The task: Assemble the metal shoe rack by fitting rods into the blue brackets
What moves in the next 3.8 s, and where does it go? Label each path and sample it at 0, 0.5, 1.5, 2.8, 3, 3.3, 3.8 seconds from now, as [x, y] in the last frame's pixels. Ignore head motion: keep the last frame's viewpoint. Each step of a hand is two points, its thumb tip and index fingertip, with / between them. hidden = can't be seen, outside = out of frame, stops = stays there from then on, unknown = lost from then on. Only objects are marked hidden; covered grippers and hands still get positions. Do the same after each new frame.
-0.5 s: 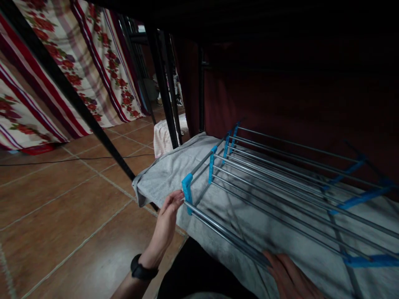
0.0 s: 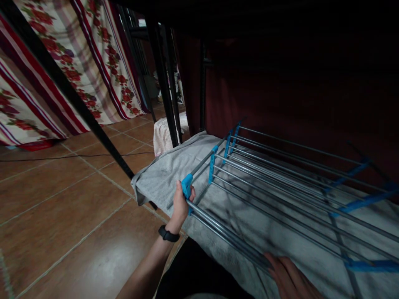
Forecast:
thin metal rod: [253, 253] [253, 252] [245, 245] stops

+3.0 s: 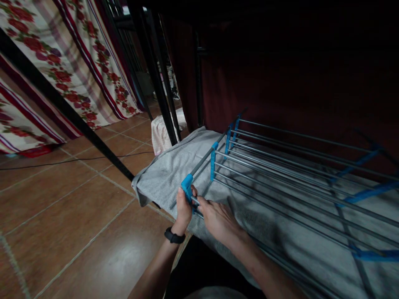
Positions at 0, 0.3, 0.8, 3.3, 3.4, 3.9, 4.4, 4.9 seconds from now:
metal shoe rack with blue brackets: [276, 193] [277, 193] [278, 194] [296, 196] [294, 194] [277, 192] [274, 191] [278, 193]
thick metal rod: hidden hidden hidden [206, 175] [206, 175] [192, 158] [179, 142] [167, 128]
thin metal rod: [251, 242] [251, 242] [252, 243] [279, 257] [274, 253] [243, 236] [237, 226] [240, 230]
left hand: [179, 189]/[194, 195] [178, 188]/[193, 195] [179, 188]/[193, 194] [181, 185]/[193, 185] [181, 186]/[193, 188] [179, 191]/[179, 192] [182, 197]/[184, 195] [175, 200]/[173, 204]
right hand: [202, 208]/[196, 202] [201, 209]/[196, 202] [201, 209]/[195, 201] [245, 237]/[242, 233] [247, 237]/[243, 232] [256, 241]/[271, 223] [243, 236]/[237, 222] [246, 236]/[238, 221]

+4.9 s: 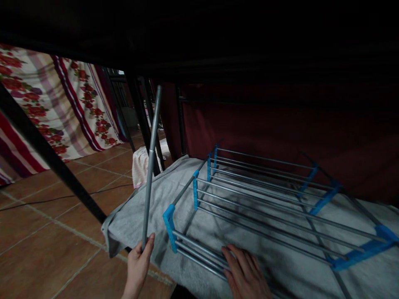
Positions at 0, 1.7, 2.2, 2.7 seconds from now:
thick metal rod: [152, 162] hidden [180, 175] hidden
thin metal rod: [224, 262] [258, 274] [246, 270] [242, 271]
right hand: [230, 267]/[222, 251] [255, 247]/[247, 241] [252, 278]/[237, 262] [250, 284]/[244, 271]

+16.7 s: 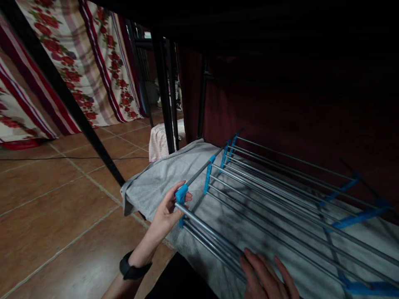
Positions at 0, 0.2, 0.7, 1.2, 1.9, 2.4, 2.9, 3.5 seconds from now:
metal shoe rack with blue brackets: [268, 212] [266, 210] [264, 207] [263, 207] [263, 205] [261, 203] [262, 204] [264, 207]
thick metal rod: [234, 247] [228, 246] [226, 242] [226, 241] stops
right hand: [255, 278]/[240, 256] [238, 268]/[227, 243] [240, 257]/[228, 234] [244, 258]/[227, 233] [248, 253]/[230, 230] [245, 252]/[229, 230] [241, 251]/[229, 230] [230, 245]/[230, 230]

